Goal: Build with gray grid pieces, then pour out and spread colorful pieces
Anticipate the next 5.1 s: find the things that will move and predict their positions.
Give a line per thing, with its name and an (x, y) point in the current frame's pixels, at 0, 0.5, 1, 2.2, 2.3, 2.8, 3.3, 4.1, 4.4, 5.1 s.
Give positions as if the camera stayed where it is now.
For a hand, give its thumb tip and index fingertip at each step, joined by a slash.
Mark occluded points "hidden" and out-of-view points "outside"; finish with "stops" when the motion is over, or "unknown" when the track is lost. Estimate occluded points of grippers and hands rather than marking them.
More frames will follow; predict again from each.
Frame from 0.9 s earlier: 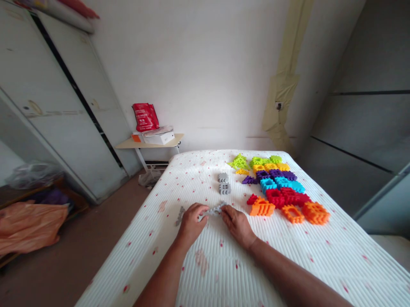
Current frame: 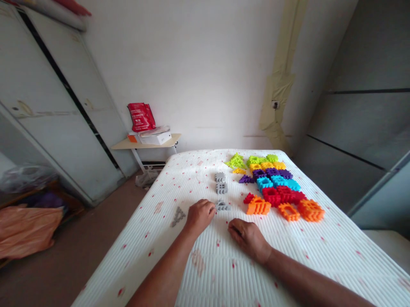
left hand: (213, 209)/(214, 210) (213, 210)/(214, 211) (213, 210)/(215, 211) (210, 210)/(213, 207) (210, 210)/(213, 207) (211, 210)/(213, 208) (211, 210)/(213, 208) (201, 208)/(206, 203) (169, 216)/(180, 209) (175, 216)/(180, 211)
right hand: (232, 228)/(230, 233) (231, 221)/(228, 213) (233, 210)/(233, 210) (234, 210)/(231, 210) (235, 210)/(231, 210) (235, 210)/(232, 210) (232, 211)/(231, 210) (235, 215)/(231, 203) (224, 228)/(219, 223) (214, 243)/(216, 248)

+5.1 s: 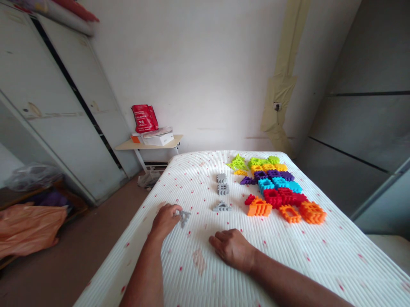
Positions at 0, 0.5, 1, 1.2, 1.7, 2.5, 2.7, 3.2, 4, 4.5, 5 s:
gray triangular grid piece: (183, 217) (187, 208) (212, 203) (220, 204) stops
left hand: (177, 216)/(182, 211) (179, 215)/(180, 217) (201, 206)/(203, 207) (209, 207)/(212, 209) (212, 207)/(214, 209) (212, 208)/(215, 209) (212, 209)/(215, 209) (211, 223)/(213, 209) (211, 226)/(214, 211) stops
right hand: (215, 244)/(217, 248) (216, 243)/(217, 247) (218, 240)/(220, 244) (216, 244)/(219, 248) (217, 245)/(219, 248) (217, 244)/(219, 248) (216, 243)/(218, 247) (234, 222)/(237, 209) (233, 224)/(226, 215) stops

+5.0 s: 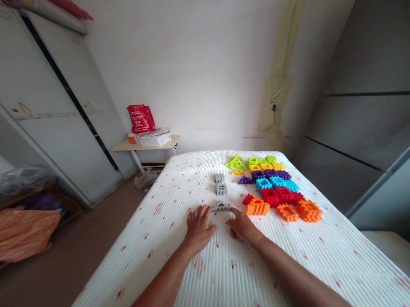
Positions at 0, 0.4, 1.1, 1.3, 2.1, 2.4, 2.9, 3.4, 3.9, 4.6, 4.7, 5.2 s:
pile of colorful grid pieces: (272, 187) (272, 187) (272, 187) (272, 187) (272, 187) (272, 187) (272, 187) (272, 187) (262, 188) (254, 199) (253, 199) (247, 198)
left hand: (211, 226)/(211, 208) (211, 226)/(211, 209) (193, 218)/(196, 207) (186, 223)/(189, 214) (183, 222)/(185, 217) (182, 218)/(184, 212) (178, 200)/(177, 197) (216, 182)/(212, 173) (233, 183)/(234, 174) (240, 180)/(232, 166) (238, 178)/(230, 166) (225, 168)/(222, 173)
right hand: (231, 224)/(225, 214) (231, 224)/(225, 215) (239, 249)/(227, 235) (252, 262)/(238, 247) (254, 267)/(240, 261) (269, 199)/(258, 198) (282, 148)/(280, 148) (318, 182)/(316, 183) (268, 175)/(270, 169) (247, 180)/(248, 165) (246, 180)/(244, 166) (253, 157)/(255, 153)

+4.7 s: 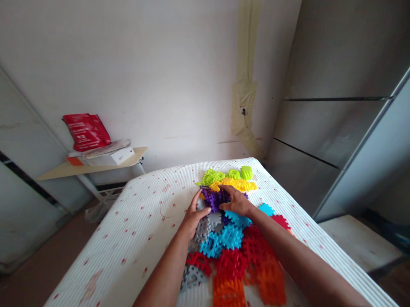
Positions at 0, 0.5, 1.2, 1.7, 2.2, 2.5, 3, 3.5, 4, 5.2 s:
pile of colorful grid pieces: (231, 235) (224, 234) (227, 233) (224, 236) (221, 240) (223, 245) (225, 245) (226, 245) (223, 248) (228, 256)
left hand: (210, 208)/(202, 190) (195, 194)/(193, 200) (219, 189)/(213, 178) (209, 188)/(206, 183) (204, 193)/(203, 186) (207, 221)/(206, 202) (213, 274)/(218, 247) (185, 253)/(175, 216) (197, 234)/(193, 208) (164, 248)/(166, 226)
right hand: (221, 206)/(218, 186) (226, 174)/(229, 168) (225, 181)/(231, 171) (216, 187)/(219, 172) (214, 192)/(214, 176) (220, 218)/(217, 200) (234, 266)/(225, 251) (222, 183)/(225, 175) (207, 198)/(204, 192) (243, 198)/(246, 191)

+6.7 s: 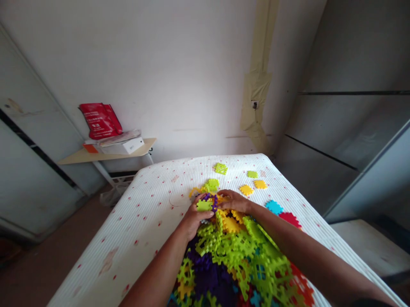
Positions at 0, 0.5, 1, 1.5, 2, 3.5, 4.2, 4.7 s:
pile of colorful grid pieces: (232, 249) (232, 250) (234, 259) (235, 267) (235, 264) (229, 246) (228, 249) (227, 254)
left hand: (213, 214)/(208, 195) (214, 207)/(206, 184) (208, 222)/(202, 202) (204, 274)/(203, 237) outside/(189, 285) (219, 230)/(208, 204) (200, 233)/(192, 207) outside
right hand: (219, 208)/(217, 195) (225, 205)/(214, 186) (229, 206)/(226, 198) (251, 226)/(245, 200) (305, 231)/(298, 224) (227, 209)/(223, 193) (234, 220)/(228, 185) outside/(307, 297)

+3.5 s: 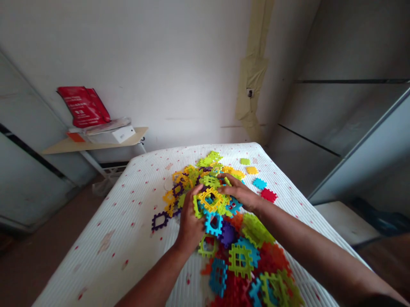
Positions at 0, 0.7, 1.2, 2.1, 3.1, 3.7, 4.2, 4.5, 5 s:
pile of colorful grid pieces: (221, 223) (219, 226) (219, 231) (210, 217) (204, 215) (199, 214) (203, 215) (201, 216) (200, 218)
left hand: (211, 209)/(201, 186) (194, 213)/(186, 191) outside/(227, 285) (219, 231)/(206, 203) (178, 203)/(174, 187) (156, 204)/(152, 194) (182, 197)/(172, 187) (188, 194)/(181, 184) (194, 192)/(190, 179)
right hand: (219, 191)/(216, 176) (225, 199)/(221, 169) outside/(286, 259) unknown

